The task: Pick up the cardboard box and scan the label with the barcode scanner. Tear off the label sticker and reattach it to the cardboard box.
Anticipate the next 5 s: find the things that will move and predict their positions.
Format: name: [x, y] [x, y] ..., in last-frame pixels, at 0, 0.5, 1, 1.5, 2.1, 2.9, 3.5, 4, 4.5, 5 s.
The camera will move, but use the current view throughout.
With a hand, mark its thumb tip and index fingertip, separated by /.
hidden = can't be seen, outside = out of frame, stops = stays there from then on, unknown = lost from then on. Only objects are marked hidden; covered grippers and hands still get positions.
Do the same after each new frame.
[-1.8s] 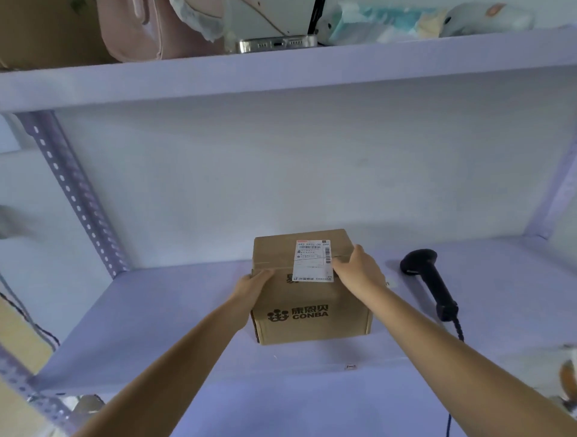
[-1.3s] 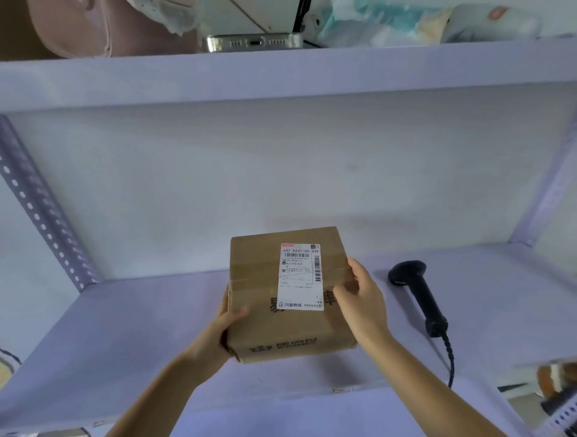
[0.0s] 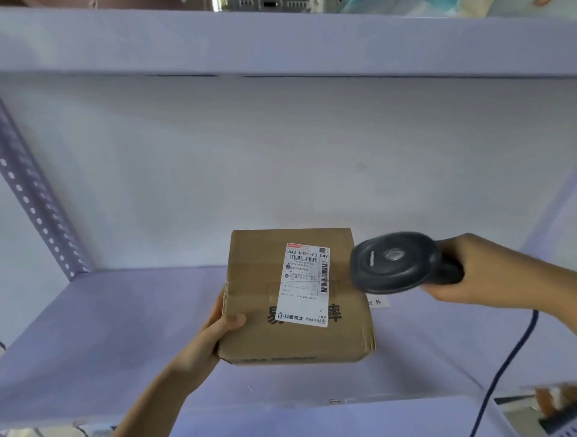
brown cardboard box: [296, 296] [296, 296] [296, 296] [295, 295] [294, 295] [294, 295] [294, 294] [295, 295] [289, 305] [293, 309]
black barcode scanner: [410, 264] [381, 271] [380, 275] [427, 263] [416, 294] stops
white sticker with Chinese characters: [378, 302] [378, 302] [378, 302] [378, 302] [378, 302] [378, 302] hidden hidden [361, 301] [383, 252]
left hand: [248, 321]/[253, 281] [249, 321]/[253, 281] [248, 321]/[253, 280] [247, 322]/[254, 284] [251, 322]/[254, 285] [252, 319]/[255, 286] [245, 317]/[253, 285] [251, 318]/[252, 284] [243, 313]/[254, 293] [242, 308]/[251, 292]
right hand: [422, 284]/[432, 285] [403, 287]/[405, 294] [402, 291]/[404, 299] [408, 258]/[417, 258] [402, 287]/[415, 284] [390, 276]/[388, 262] [382, 305]/[374, 313] [383, 300]/[373, 303] [395, 308]/[378, 312] [388, 253]/[388, 255]

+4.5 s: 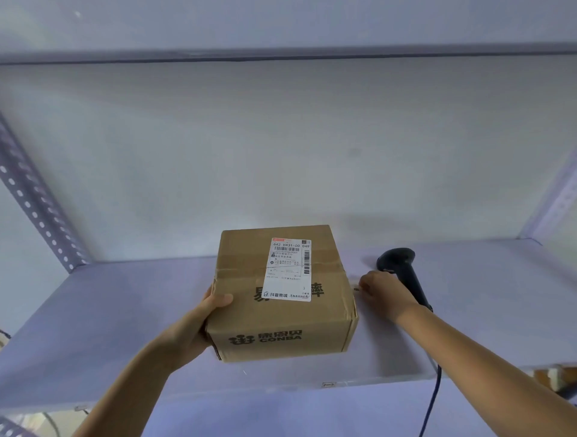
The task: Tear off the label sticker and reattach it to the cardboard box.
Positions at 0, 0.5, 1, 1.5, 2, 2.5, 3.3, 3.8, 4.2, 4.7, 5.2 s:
white sticker with Chinese characters: [356, 287] [376, 237] [311, 278] [301, 277] [304, 279] [306, 281] [302, 282] [302, 275] stops
left hand: [235, 300]/[248, 281] [235, 296]/[245, 280] [268, 280]/[276, 272] [286, 288]/[297, 286] [267, 269]/[283, 277] [276, 280]/[281, 294] [280, 280]/[285, 295] [263, 266]/[283, 276] [273, 273]/[283, 283] stops
right hand: [390, 294]/[373, 298] [382, 240]/[382, 242] [328, 282]/[316, 276] [320, 286]/[313, 266] [302, 284]/[304, 267] [304, 287]/[302, 268] [296, 289]/[295, 272] [298, 281]/[296, 270] stops

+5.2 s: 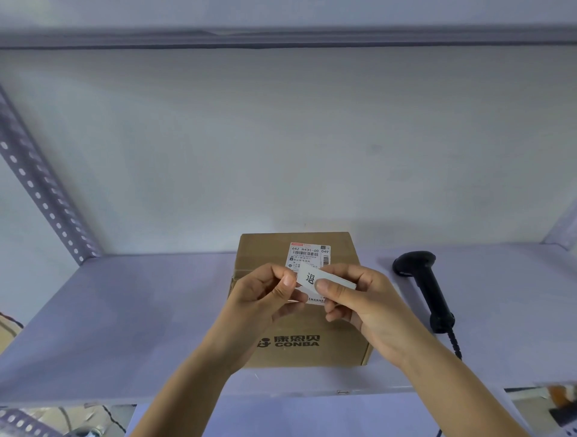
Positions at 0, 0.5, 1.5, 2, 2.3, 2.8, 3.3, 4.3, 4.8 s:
white sticker with Chinese characters: [325, 282] [312, 269] [309, 254] [302, 265] [301, 263] [316, 261] [314, 262] [299, 234] [298, 236]
translucent sticker backing paper: hidden hidden [187, 301] [190, 343] stops
left hand: [292, 278]/[300, 290] [299, 268]/[307, 283] [179, 299]/[179, 309] [167, 328]/[165, 342] [255, 271]/[261, 284] [313, 258]/[323, 287] [291, 269]/[295, 293] [279, 231]/[274, 241] [279, 234]/[272, 247]
right hand: [316, 287]/[310, 275] [303, 279]/[315, 261] [335, 249]/[329, 258] [327, 261]/[320, 268] [324, 257]/[319, 268] [314, 274]/[316, 278] [342, 256]/[340, 261] [315, 230]/[321, 245] [316, 234]/[323, 246]

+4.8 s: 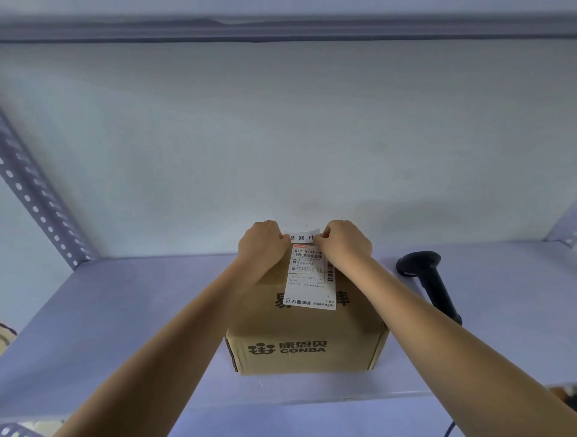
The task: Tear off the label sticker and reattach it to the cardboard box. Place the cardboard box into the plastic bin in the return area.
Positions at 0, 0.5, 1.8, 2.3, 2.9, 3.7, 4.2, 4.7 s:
brown cardboard box: [306, 306] [306, 306] [305, 306] [307, 302] [331, 322] outside outside outside
white sticker with Chinese characters: [302, 238] [301, 238] [302, 240] [299, 234] [331, 235] outside outside outside
left hand: [281, 236]/[274, 249] [278, 237]/[275, 243] [279, 325]/[261, 262] [283, 348]/[255, 257] [295, 398]/[268, 269] outside/[469, 361] outside outside
right hand: [319, 235]/[326, 247] [327, 231]/[327, 228] [338, 341]/[359, 257] [333, 341]/[348, 251] [358, 400]/[407, 283] outside outside unknown

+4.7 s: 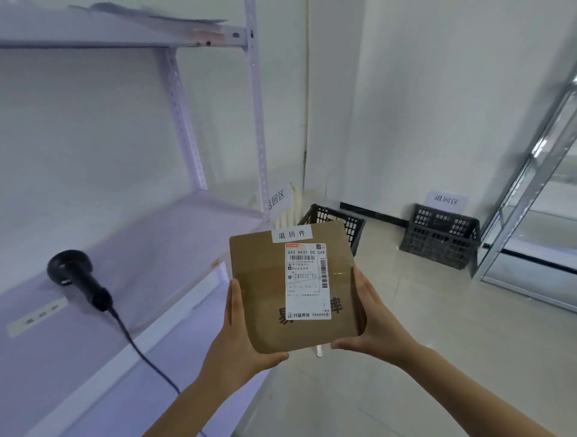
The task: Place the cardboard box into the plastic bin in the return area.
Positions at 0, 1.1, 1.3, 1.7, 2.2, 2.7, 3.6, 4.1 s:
brown cardboard box: [295, 287] [354, 205] [342, 191] [335, 175] [342, 193] [330, 226] [318, 247] [318, 245]
white sticker with Chinese characters: [292, 234] [344, 176] [329, 166] [322, 156] [325, 180] [316, 214] [304, 235] [305, 234]
left hand: [291, 350]/[230, 276] [361, 241]/[316, 205] [352, 223]/[308, 195] [349, 200]/[311, 178] [359, 209]/[322, 200] [347, 237]/[313, 233] [333, 259]/[301, 254] [330, 255]/[304, 254]
right hand: [327, 345]/[356, 259] [381, 229]/[380, 184] [367, 208]/[362, 172] [358, 190]/[349, 160] [362, 202]/[344, 176] [350, 232]/[331, 212] [338, 250]/[317, 231] [332, 247]/[316, 232]

